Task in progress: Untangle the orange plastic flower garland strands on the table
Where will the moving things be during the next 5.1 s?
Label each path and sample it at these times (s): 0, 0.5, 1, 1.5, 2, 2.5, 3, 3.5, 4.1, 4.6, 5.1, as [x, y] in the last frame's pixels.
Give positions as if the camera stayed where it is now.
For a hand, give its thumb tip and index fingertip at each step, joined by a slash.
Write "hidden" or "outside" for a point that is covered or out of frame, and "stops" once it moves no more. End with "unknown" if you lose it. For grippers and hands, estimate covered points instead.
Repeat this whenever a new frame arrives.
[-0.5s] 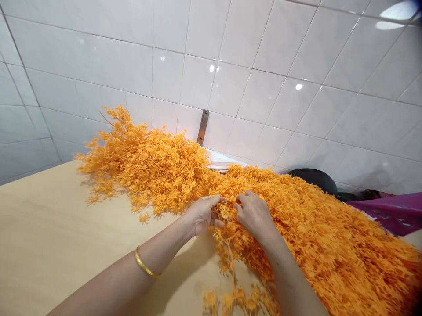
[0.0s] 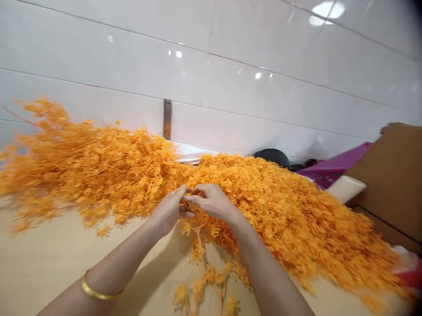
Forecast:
orange plastic flower garland strand: [204, 262] [203, 253] [201, 244] [205, 248] [201, 250] [202, 249] [203, 245] [201, 248] [200, 245] [206, 230] [199, 243]
left hand: [189, 187]/[195, 191] [194, 187]/[196, 190] [198, 196]/[194, 203] [195, 193]/[192, 198] [191, 189]/[187, 194] [200, 201]/[196, 194] [194, 192]/[183, 198] [199, 199]/[186, 201] [192, 189]/[183, 193] [176, 181]/[183, 174] [189, 195]/[189, 189]
right hand: [188, 198]/[190, 203] [197, 185]/[200, 191] [215, 176]/[215, 184] [225, 180]/[225, 188] [207, 180]/[217, 192] [198, 189]/[200, 194] [192, 196]/[199, 200] [205, 176]/[210, 188] [197, 194]/[204, 200] [186, 192]/[192, 203] [176, 211]/[183, 213]

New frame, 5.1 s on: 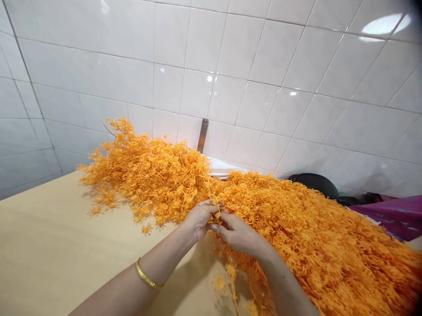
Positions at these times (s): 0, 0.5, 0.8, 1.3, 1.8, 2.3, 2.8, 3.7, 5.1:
orange plastic flower garland strand: [232, 268] [206, 266] [205, 265] [221, 273] [206, 272] [199, 277] [214, 277] [218, 275] [217, 283]
left hand: [223, 211]/[223, 206] [232, 213]/[230, 219] [233, 214]/[227, 218] [234, 236]/[230, 230] [232, 221]/[223, 215] [231, 222]/[224, 220] [212, 189]/[224, 209] [227, 210]/[217, 212] unknown
right hand: [211, 226]/[216, 230] [234, 209]/[230, 203] [231, 205]/[233, 210] [243, 219]/[241, 214] [243, 194]/[246, 206] [280, 190]/[277, 195] [230, 210]/[237, 217] [223, 223]/[223, 223] [219, 231]/[204, 224]

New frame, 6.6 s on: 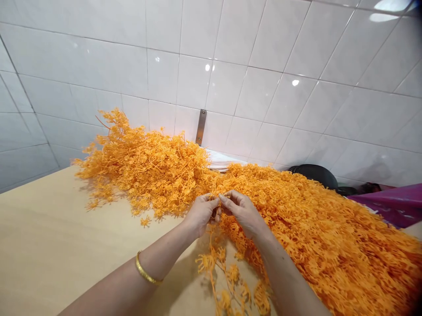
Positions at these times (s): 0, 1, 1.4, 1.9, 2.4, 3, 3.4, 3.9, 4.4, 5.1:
orange plastic flower garland strand: [220, 262] [216, 282] [215, 280] [223, 253] [230, 255] [185, 252] [184, 250] [184, 251] [196, 252] [191, 258]
left hand: [224, 199]/[220, 204] [224, 194]/[222, 203] [216, 184]/[217, 193] [201, 180]/[216, 191] [224, 216]/[227, 203] [194, 201]/[190, 201] [193, 201]/[192, 207] [195, 203]/[195, 213] [203, 218]/[200, 224] [202, 216]/[197, 220]
right hand: [221, 197]/[222, 204] [272, 180]/[274, 178] [222, 250]/[216, 230] [241, 229]/[241, 235] [241, 225]/[243, 233] [196, 209]/[206, 219] [209, 201]/[205, 216] [198, 214]/[199, 213] [211, 202]/[212, 206] [204, 206]/[208, 214]

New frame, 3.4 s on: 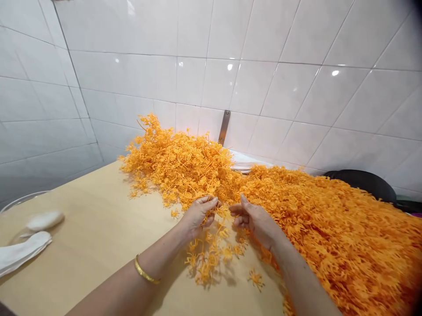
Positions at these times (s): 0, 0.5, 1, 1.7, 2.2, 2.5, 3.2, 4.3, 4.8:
orange plastic flower garland strand: [212, 244] [212, 246] [223, 248] [219, 254] [217, 255] [218, 259] [221, 261] [228, 259] [218, 270]
left hand: [221, 199]/[218, 205] [222, 201]/[221, 211] [230, 217]/[226, 223] [228, 215]/[223, 218] [232, 223]/[230, 223] [231, 224]/[227, 220] [231, 220]/[224, 225] [217, 201]/[228, 213] [215, 199]/[220, 214]
right hand: [237, 201]/[231, 215] [225, 213]/[226, 212] [238, 202]/[238, 206] [231, 206]/[234, 213] [225, 210]/[229, 219] [260, 193]/[262, 197] [225, 219]/[230, 226] [268, 197]/[266, 190] [217, 232]/[204, 226]

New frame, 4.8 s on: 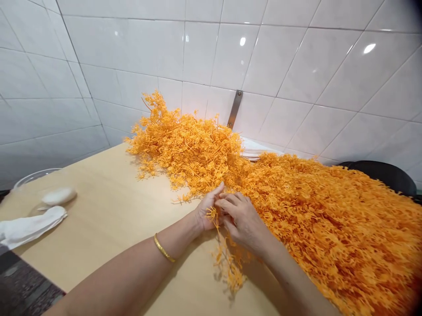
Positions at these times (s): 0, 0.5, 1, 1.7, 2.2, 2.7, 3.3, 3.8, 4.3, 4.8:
orange plastic flower garland strand: [228, 250] [257, 234] [241, 234] [239, 239] [240, 241] [234, 236] [237, 238] [245, 231] [230, 227] [228, 224]
left hand: [226, 184]/[230, 199] [233, 191]/[232, 192] [236, 194]/[227, 200] [246, 205]/[225, 203] [240, 207]/[229, 209] [241, 201]/[235, 205] [242, 206]/[237, 209] [254, 203]/[242, 207] [230, 192]/[224, 197] [225, 186]/[220, 191]
right hand: [227, 216]/[214, 209] [240, 200]/[235, 198] [251, 193]/[243, 200] [289, 179]/[288, 187] [246, 200]/[241, 195] [248, 192]/[252, 201] [239, 201]/[242, 209] [280, 177]/[278, 186] [320, 176]/[316, 173] [247, 211]/[256, 219]

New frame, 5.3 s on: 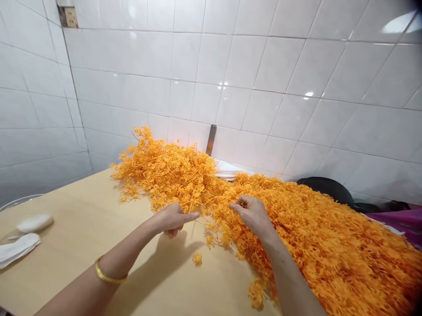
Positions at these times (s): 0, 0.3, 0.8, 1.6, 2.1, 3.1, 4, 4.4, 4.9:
orange plastic flower garland strand: [212, 218] [218, 226] [222, 220] [221, 229] [212, 224] [212, 226] [208, 220] [208, 216] [212, 214]
left hand: [201, 212]/[185, 227] [215, 196]/[221, 209] [218, 206]/[214, 207] [214, 213]/[216, 217] [212, 208]/[211, 211] [207, 205]/[206, 217] [202, 195]/[203, 206] [201, 197]/[202, 207] [210, 204]/[209, 209]
right hand: [232, 203]/[239, 211] [228, 206]/[229, 212] [231, 198]/[231, 208] [235, 203]/[232, 198] [212, 219]/[215, 217] [239, 198]/[238, 193] [224, 230]/[216, 231] [220, 208]/[218, 217] [216, 209]/[214, 214]

